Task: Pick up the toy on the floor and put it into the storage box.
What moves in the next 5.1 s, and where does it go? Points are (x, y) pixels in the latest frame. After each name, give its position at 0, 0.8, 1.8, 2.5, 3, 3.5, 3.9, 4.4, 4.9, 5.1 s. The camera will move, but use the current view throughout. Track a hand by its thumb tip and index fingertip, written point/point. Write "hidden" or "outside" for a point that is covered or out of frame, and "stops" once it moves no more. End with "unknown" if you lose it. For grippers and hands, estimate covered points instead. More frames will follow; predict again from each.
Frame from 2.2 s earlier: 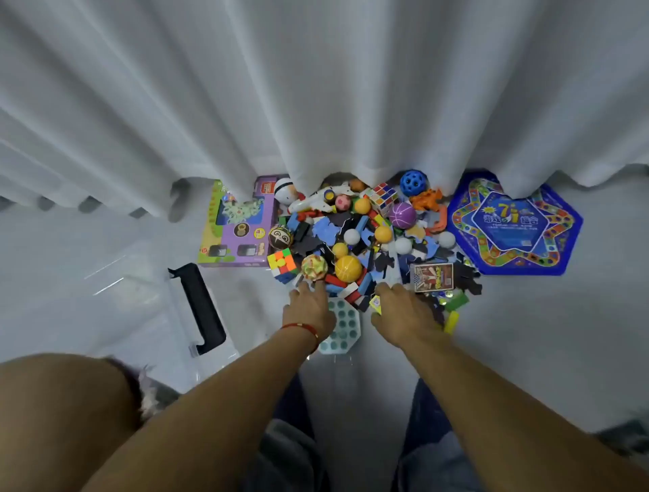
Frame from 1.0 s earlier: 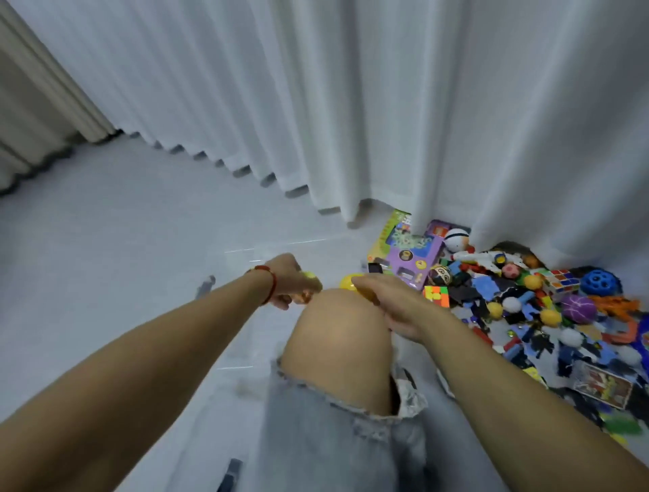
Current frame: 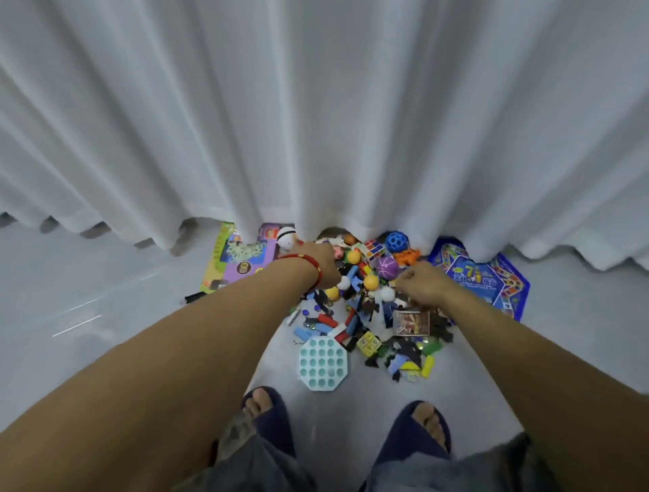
neon orange and green puzzle cube: hidden (284, 300) (104, 383) stops
purple ball: (388, 267) (385, 269) hidden hidden hidden hidden hidden (153, 353) stops
mint octagonal pop-it toy: (322, 363) (322, 363) (322, 363) (322, 363) (325, 363) (287, 286) (140, 254) (113, 393) stops
left hand: (331, 273)/(321, 274) (279, 308)/(280, 282) (56, 347)/(40, 350) (323, 351)/(324, 346) (321, 360)/(310, 346) (265, 285)/(255, 271) (73, 275)/(65, 256) (48, 398)/(40, 399) (275, 253)/(281, 255) (346, 321)/(338, 314)
right hand: (400, 284)/(403, 295) (383, 273)/(390, 254) (157, 325)/(165, 326) (350, 362)/(348, 367) (335, 375)/(335, 363) (297, 293)/(312, 285) (125, 268)/(138, 255) (172, 307)/(171, 309) (363, 307)/(367, 321) (410, 342)/(417, 346)

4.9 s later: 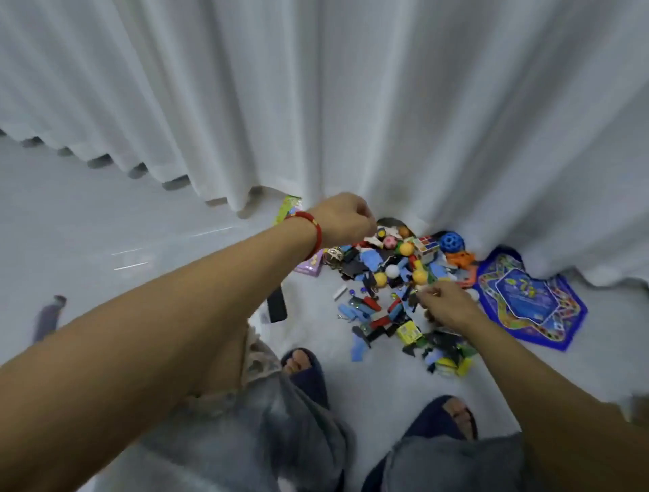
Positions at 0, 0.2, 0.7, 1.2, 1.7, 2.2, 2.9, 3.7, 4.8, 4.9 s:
card box: (458, 323) (458, 323) (449, 322) (459, 307) (240, 268) hidden hidden hidden hidden hidden
small yellow cube: (409, 332) (409, 332) (415, 333) (402, 301) (192, 274) hidden hidden hidden hidden hidden
white-edged Rubik's cube: (428, 247) (428, 247) (428, 247) (428, 247) (428, 247) (428, 247) (423, 242) (401, 210) hidden hidden
brown and gold patterned toy: (336, 254) (336, 254) (336, 254) (336, 254) (336, 254) (342, 250) (350, 245) (342, 233) hidden hidden
left hand: (368, 221)/(370, 224) (405, 302)/(397, 296) (413, 340)/(410, 319) (409, 310)/(397, 285) (201, 254)/(189, 257) (344, 225)/(336, 223) (354, 248)/(353, 236) (356, 238)/(332, 227) (364, 231)/(365, 229) (380, 237)/(375, 227)
right hand: (423, 293)/(426, 306) (458, 338)/(464, 344) (450, 335)/(455, 304) (452, 306)/(460, 301) (247, 255)/(250, 262) (435, 231)/(437, 233) (429, 252)/(432, 234) (401, 198)/(404, 212) (451, 235)/(468, 243) (469, 245)/(490, 247)

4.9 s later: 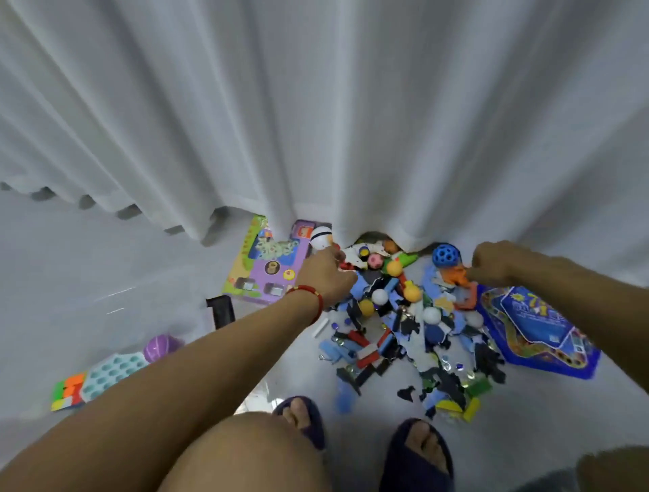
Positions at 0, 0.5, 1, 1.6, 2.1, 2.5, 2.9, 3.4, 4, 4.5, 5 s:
white round snowman toy: (321, 238) (320, 238) (321, 239) (103, 376) (64, 443) stops
blue holey ball: (446, 256) (437, 252) (429, 266) (166, 318) hidden hidden hidden (221, 408) stops
white toy airplane: (361, 254) (361, 254) (361, 254) (361, 254) (361, 254) (361, 254) (361, 255) (336, 253) (98, 360) (111, 405) (111, 405)
orange ping-pong ball: (413, 292) (413, 292) (413, 292) (413, 292) (413, 292) (413, 292) (408, 285) (337, 303) (120, 360) hidden hidden
orange ping-pong ball: (394, 268) (394, 268) (394, 268) (394, 268) (394, 268) (394, 268) (394, 268) (396, 258) (143, 320) (163, 348) (177, 367)
left hand: (350, 272)/(344, 258) (333, 241)/(320, 227) (330, 247)/(328, 226) (71, 391)/(41, 379) (198, 341)/(199, 315) (348, 286)/(337, 277) (343, 264)/(340, 248) (314, 256)/(311, 255) (6, 437)/(17, 446) (118, 355)/(120, 320) (355, 339)/(343, 316)
right hand: (462, 270)/(488, 273) (432, 259)/(446, 244) (423, 274)/(430, 251) (101, 336)/(124, 334) (318, 285)/(327, 291) (424, 297)/(424, 285) (402, 286)/(408, 267) (397, 265)/(399, 250) (34, 378)/(88, 352) (264, 315)/(278, 288) (458, 343)/(451, 334)

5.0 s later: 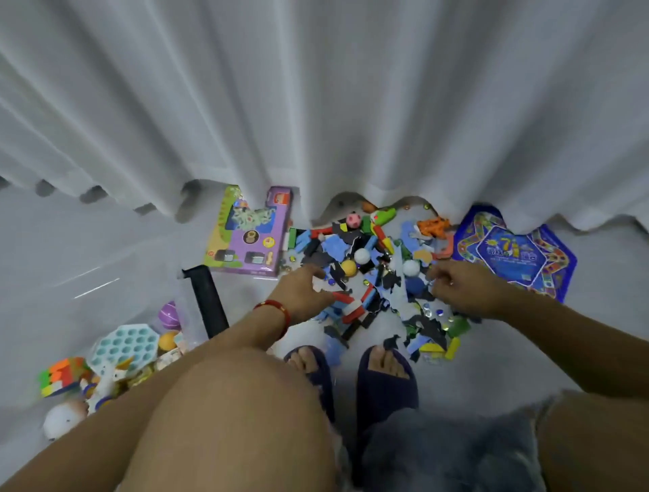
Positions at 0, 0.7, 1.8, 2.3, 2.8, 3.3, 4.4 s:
small pink ball: (353, 220) (357, 222) hidden hidden (166, 333) stops
orange toy tiger: (434, 227) (426, 226) (180, 281) hidden hidden hidden hidden
green plastic toy: (383, 216) (383, 216) (383, 216) (383, 216) (383, 216) (392, 208) (357, 232)
salmon C-shaped toy: (444, 246) (444, 246) (444, 246) (444, 246) (444, 246) (439, 232) (448, 266)
white ping-pong ball: (453, 267) (453, 267) (453, 267) (453, 267) (453, 267) hidden (436, 262)
left hand: (337, 293)/(325, 273) (362, 226)/(359, 206) (64, 370)/(64, 383) (141, 325)/(163, 305) (341, 261)/(345, 253) (383, 226)/(388, 217) (364, 236)/(364, 226)
right hand: (436, 287)/(430, 280) (402, 236)/(423, 219) (124, 310)/(156, 307) (323, 254)/(335, 253) (457, 253)/(459, 255) (439, 242)/(441, 227) (429, 266)/(432, 253)

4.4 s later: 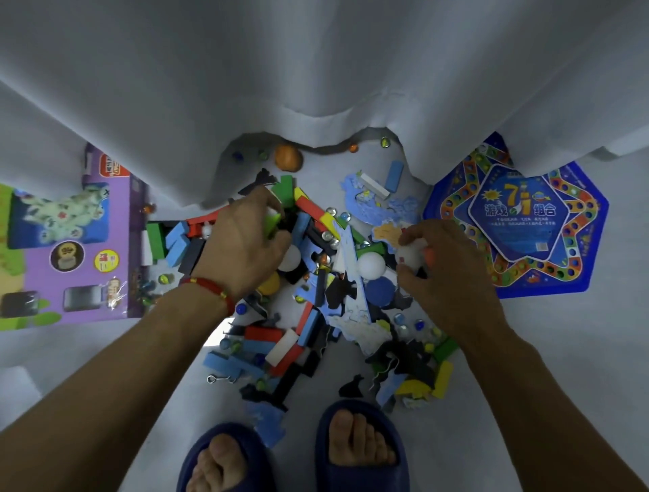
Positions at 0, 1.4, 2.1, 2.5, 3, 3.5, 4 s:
white ping-pong ball: (371, 265) (371, 265) (371, 265) (348, 258) (201, 361) hidden hidden
yellow-orange ping-pong ball: (268, 283) (268, 283) (268, 283) (272, 282) (251, 292) hidden hidden

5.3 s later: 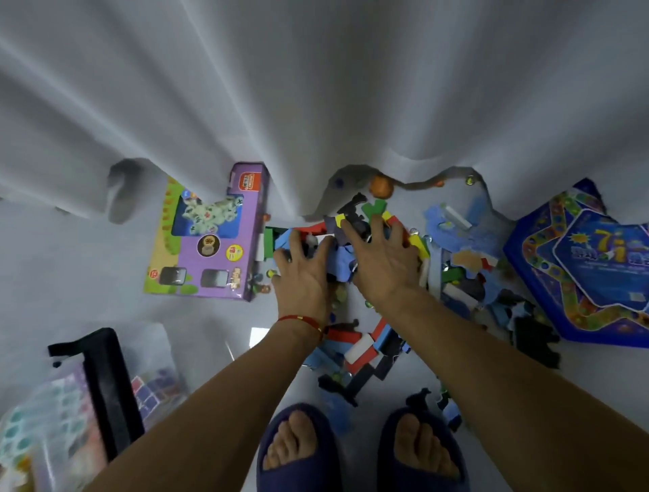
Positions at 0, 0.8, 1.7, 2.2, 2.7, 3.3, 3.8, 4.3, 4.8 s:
handful of dark puzzle pieces: (316, 262) (322, 257) outside (10, 450) (10, 450) hidden hidden hidden hidden
handful of blue puzzle pieces and blocks: (350, 259) (386, 241) outside (6, 481) outside stops
handful of blocks and puzzle pieces: hidden hidden hidden hidden (333, 421) (363, 362) (363, 349) (286, 417) outside
handful of black and blue puzzle pieces: hidden hidden hidden hidden (492, 437) (463, 374) (465, 340) (432, 315) outside
left hand: (329, 284)/(325, 239) (305, 276)/(314, 244) outside outside (332, 416)/(332, 370) (375, 375)/(368, 330) (372, 352)/(367, 330) (278, 375)/(306, 364) outside
right hand: (359, 276)/(349, 216) (397, 256)/(384, 248) unknown

